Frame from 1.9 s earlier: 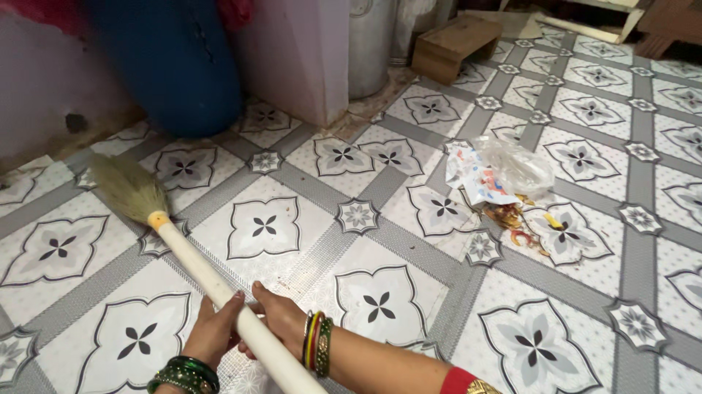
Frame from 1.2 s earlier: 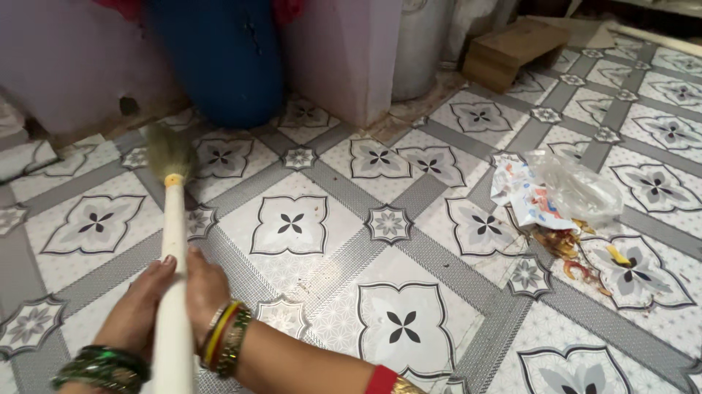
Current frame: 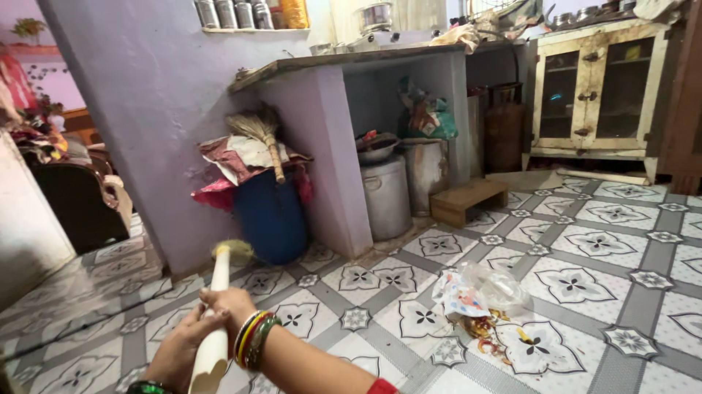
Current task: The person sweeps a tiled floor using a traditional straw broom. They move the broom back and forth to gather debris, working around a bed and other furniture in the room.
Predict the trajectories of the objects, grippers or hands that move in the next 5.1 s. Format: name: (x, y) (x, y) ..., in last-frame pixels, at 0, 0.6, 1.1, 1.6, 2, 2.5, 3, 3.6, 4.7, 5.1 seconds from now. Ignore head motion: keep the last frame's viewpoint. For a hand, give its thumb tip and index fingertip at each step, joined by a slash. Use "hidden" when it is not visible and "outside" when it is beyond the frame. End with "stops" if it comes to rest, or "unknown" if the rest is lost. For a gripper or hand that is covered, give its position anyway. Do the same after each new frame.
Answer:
straw broom with white handle: (220, 274) (171, 231) (166, 295) outside outside (221, 379) outside outside outside outside
left hand: (221, 311)/(223, 301) (163, 308)/(173, 270) (153, 350)/(159, 330) outside outside outside outside outside outside outside
right hand: (201, 288)/(203, 302) (140, 248)/(140, 266) (136, 323)/(141, 333) outside outside outside outside outside outside outside

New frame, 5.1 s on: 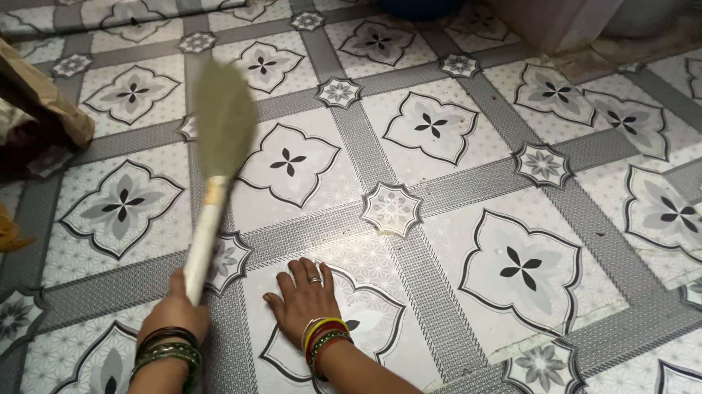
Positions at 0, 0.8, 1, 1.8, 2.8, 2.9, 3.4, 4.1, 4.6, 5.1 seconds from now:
straw broom with white handle: (209, 219) (258, 206) (271, 206) (212, 149) (217, 170) (223, 173) (241, 159) (243, 157) (264, 172) (265, 178)
left hand: (199, 307)/(176, 272) (239, 279)/(229, 243) (257, 292)/(238, 245) (213, 238)/(180, 186) (234, 254)/(201, 228) (243, 250)/(210, 225) (240, 253)/(216, 219) (233, 254)/(212, 225) (244, 267)/(225, 228) (259, 277)/(239, 239)
right hand: (269, 297)/(283, 278) (283, 292)/(292, 273) (283, 287)/(288, 269) (281, 293)/(287, 273) (277, 299)/(283, 265) (275, 298)/(282, 264) (275, 297)/(283, 265) (271, 294)/(281, 255) (265, 296)/(279, 254) (259, 305)/(284, 251)

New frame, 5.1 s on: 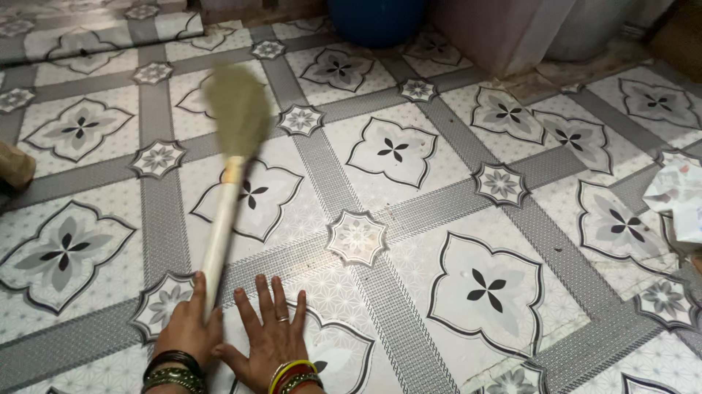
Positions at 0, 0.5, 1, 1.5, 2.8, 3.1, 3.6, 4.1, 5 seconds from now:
straw broom with white handle: (225, 208) (157, 214) (202, 221) (147, 191) (300, 187) (344, 206) (291, 173) (337, 197) (388, 156)
left hand: (220, 316)/(197, 276) (195, 296)/(152, 269) (187, 342)/(162, 299) (174, 245)/(137, 221) (257, 275)/(261, 223) (280, 294)/(293, 245) (263, 257)/(251, 209) (272, 281)/(278, 229) (333, 222)/(337, 181)
right hand: (217, 351)/(244, 290) (216, 358)/(243, 290) (216, 353)/(244, 290) (223, 340)/(243, 297) (240, 333)/(257, 292) (249, 337)/(258, 305) (229, 332)/(252, 289) (277, 302)/(281, 276) (308, 279)/(330, 250)

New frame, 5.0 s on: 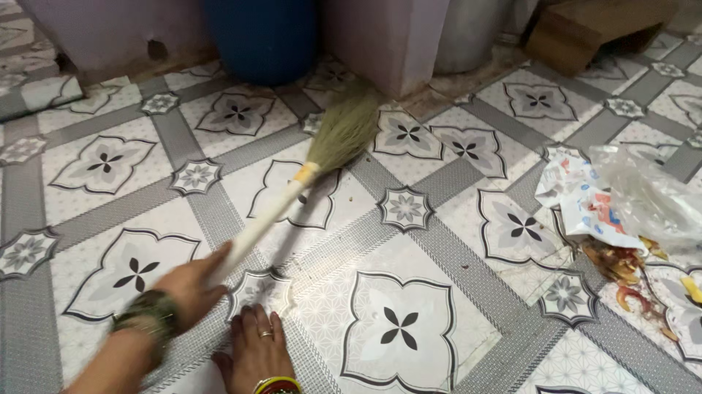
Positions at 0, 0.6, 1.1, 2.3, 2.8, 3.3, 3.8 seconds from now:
straw broom with white handle: (283, 204) (265, 212) (278, 211) (261, 146) (270, 197) (208, 259) (266, 262)
left hand: (229, 290)/(230, 241) (221, 309)/(213, 267) (242, 303)/(233, 261) (244, 232)/(231, 193) (193, 290)/(215, 245) (196, 389)/(184, 340) (229, 382)/(216, 335)
right hand: (215, 356)/(240, 314) (236, 323)/(257, 286) (240, 325)/(257, 288) (216, 328)/(250, 290) (216, 334)/(245, 296) (224, 329)/(251, 294) (220, 335)/(258, 289)

